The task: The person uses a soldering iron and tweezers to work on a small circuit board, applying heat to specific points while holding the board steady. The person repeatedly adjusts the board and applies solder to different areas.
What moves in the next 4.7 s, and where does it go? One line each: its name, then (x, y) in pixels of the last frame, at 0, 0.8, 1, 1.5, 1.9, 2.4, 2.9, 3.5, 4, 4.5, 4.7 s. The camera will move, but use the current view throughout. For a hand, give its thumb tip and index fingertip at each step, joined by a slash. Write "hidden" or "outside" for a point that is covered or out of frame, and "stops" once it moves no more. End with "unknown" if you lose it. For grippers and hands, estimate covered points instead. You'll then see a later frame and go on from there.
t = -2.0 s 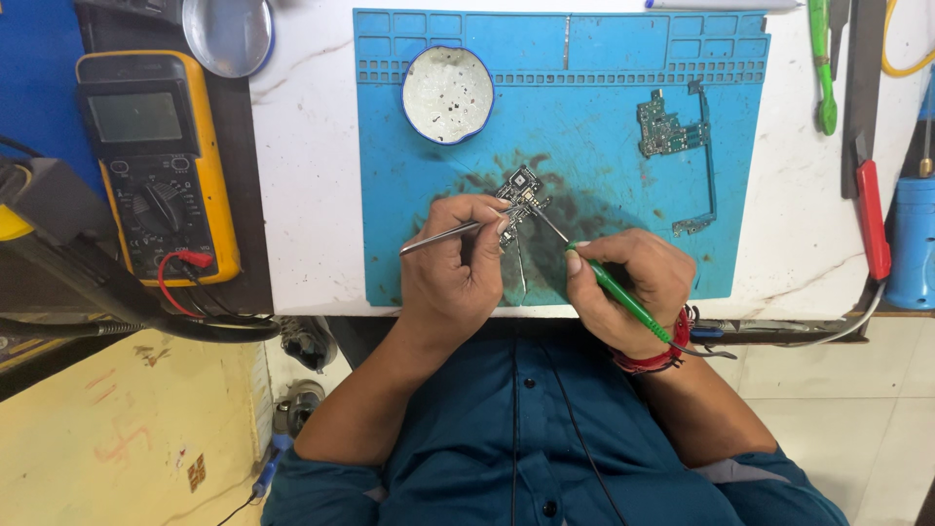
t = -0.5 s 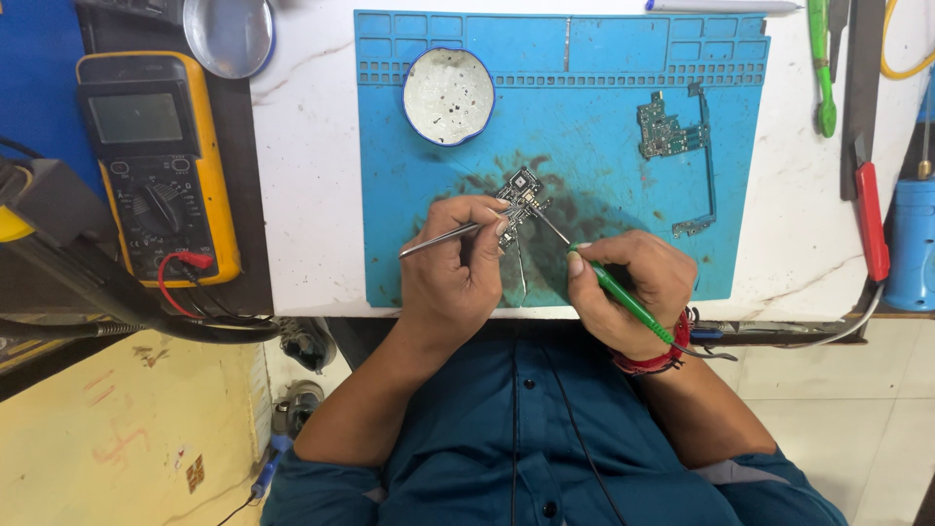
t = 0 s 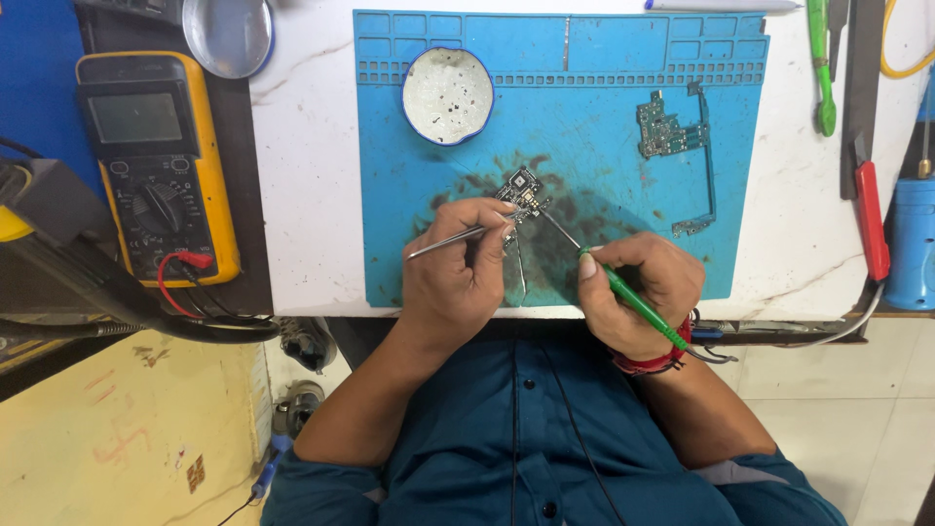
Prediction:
green soldering iron: (619, 286) (619, 285) (619, 286) (616, 286) (618, 285) (617, 285) (616, 285) (624, 284) (596, 265) (583, 267) (592, 281)
metal tweezers: (463, 235) (469, 236) (470, 236) (473, 235) (468, 235) (468, 235) (468, 235) (463, 233) (468, 233) (441, 250) (445, 248)
small black circuit board: (517, 196) (518, 195) (519, 195) (518, 195) (517, 195) (518, 194) (519, 195) (521, 196) (533, 208) (542, 238) (539, 245)
left hand: (505, 222)/(492, 217) (511, 225)/(497, 221) (513, 225)/(498, 219) (515, 225)/(501, 218) (510, 225)/(498, 218) (509, 223)/(496, 217) (510, 224)/(497, 218) (511, 224)/(495, 215) (515, 230)/(496, 216) (488, 242)/(471, 230) (493, 239)/(482, 221)
right hand: (588, 254)/(601, 257) (588, 253)/(601, 257) (588, 254)/(601, 257) (587, 254)/(600, 258) (586, 255)/(601, 259) (587, 254)/(600, 257) (587, 254)/(600, 258) (595, 248)/(606, 251) (568, 236)/(572, 205) (529, 269)/(574, 204) (543, 274)/(573, 220)

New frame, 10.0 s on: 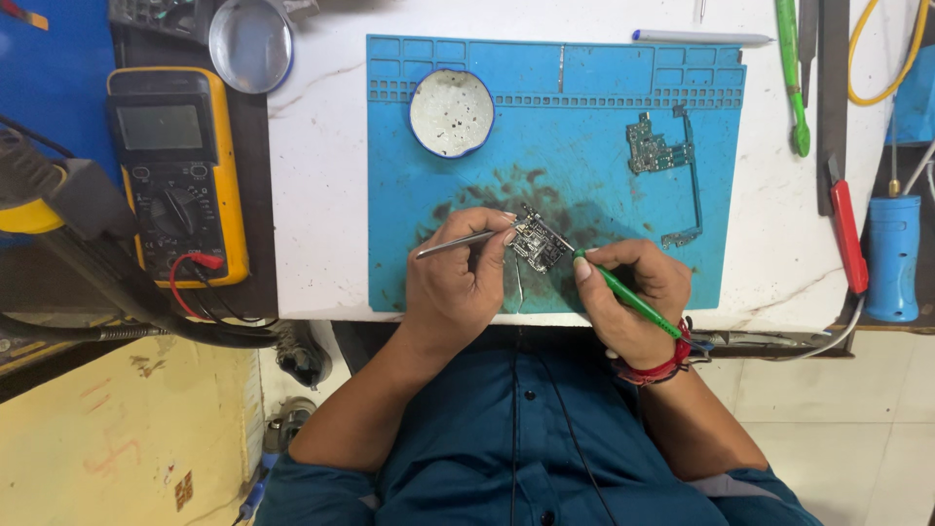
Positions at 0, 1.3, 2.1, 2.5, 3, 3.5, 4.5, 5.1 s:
right hand: (584, 261)/(593, 258) (585, 260)/(594, 258) (583, 259)/(591, 256) (584, 258)/(593, 255) (583, 260)/(591, 257) (582, 259)/(592, 253) (583, 258)/(593, 252) (562, 254)/(576, 224)

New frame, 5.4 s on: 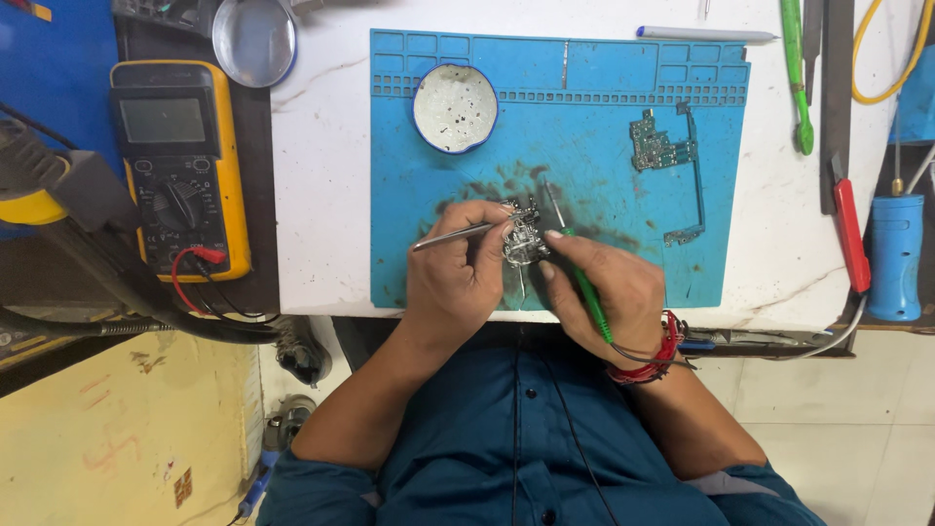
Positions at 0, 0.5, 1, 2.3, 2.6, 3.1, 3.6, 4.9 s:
green soldering iron: (580, 278) (611, 270) (609, 279) (608, 277) (607, 275) (608, 276) (606, 279) (618, 274)
metal tweezers: (465, 232) (451, 217) (462, 220) (463, 220) (462, 220) (463, 221) (462, 220) (455, 225)
small black circuit board: (523, 235) (512, 223) stops
right hand: (548, 267)/(552, 233) (587, 261)/(583, 220) (581, 258)/(591, 255) (581, 254)/(590, 253) (580, 255)/(589, 251) (582, 254)/(591, 253) (579, 255)/(587, 253) (589, 251)/(591, 238)

